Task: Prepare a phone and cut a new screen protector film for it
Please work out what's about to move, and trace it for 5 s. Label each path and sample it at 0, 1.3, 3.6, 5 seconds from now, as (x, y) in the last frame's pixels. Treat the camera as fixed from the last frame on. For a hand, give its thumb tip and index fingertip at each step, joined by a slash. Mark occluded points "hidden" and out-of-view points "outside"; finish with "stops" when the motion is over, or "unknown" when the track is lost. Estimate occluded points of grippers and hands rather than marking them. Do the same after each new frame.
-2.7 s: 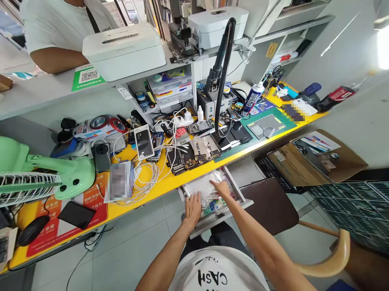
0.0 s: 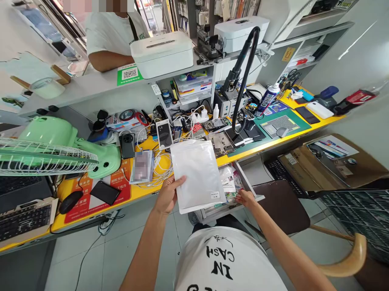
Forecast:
silver-white foil pouch: (197, 175) (196, 178) (194, 226) (171, 208)
left hand: (188, 177)/(188, 173) (186, 177)/(187, 172) (178, 199)/(186, 191) unknown
right hand: (236, 186)/(236, 186) (228, 182)/(226, 182) (222, 220)/(219, 219) (173, 227)/(174, 232)

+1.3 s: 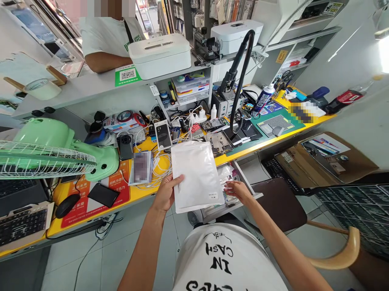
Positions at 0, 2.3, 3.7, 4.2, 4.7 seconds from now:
silver-white foil pouch: (196, 176) (195, 223) (172, 205) (180, 207) (187, 185)
left hand: (186, 176)/(186, 171) (179, 197)/(187, 190) unknown
right hand: (227, 181)/(225, 181) (223, 216)/(220, 216) (175, 224)/(176, 229) (186, 229)/(184, 235) (217, 187)/(218, 191)

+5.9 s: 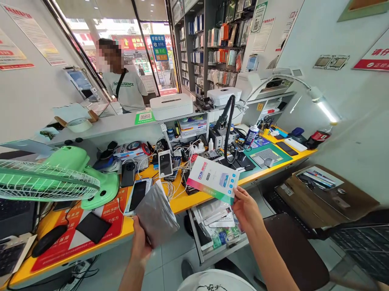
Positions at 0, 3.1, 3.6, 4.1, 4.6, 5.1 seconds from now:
grey desk drawer: (218, 230) (221, 217) (216, 204) hidden hidden hidden
screen protector film with colorful printed backing: (213, 179) (203, 171) (203, 171) (203, 171) (207, 170) (213, 186)
right hand: (232, 188)/(237, 186) (227, 200)/(227, 200) (224, 202)/(224, 202) (202, 178)/(203, 173) (217, 180)/(210, 177) (231, 187)/(227, 182)

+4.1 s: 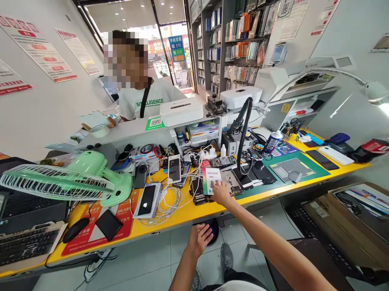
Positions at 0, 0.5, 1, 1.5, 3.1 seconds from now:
screen protector film with colorful printed backing: (212, 180) (216, 183) (219, 208) (230, 224) (383, 55)
left hand: (201, 221)/(204, 221) (197, 202)/(205, 202) (207, 209)/(210, 200) (217, 220)/(219, 208) (295, 54)/(289, 55)
right hand: (210, 190)/(212, 184) (225, 197)/(218, 193) (240, 216)/(237, 206) (253, 219)/(251, 224) outside

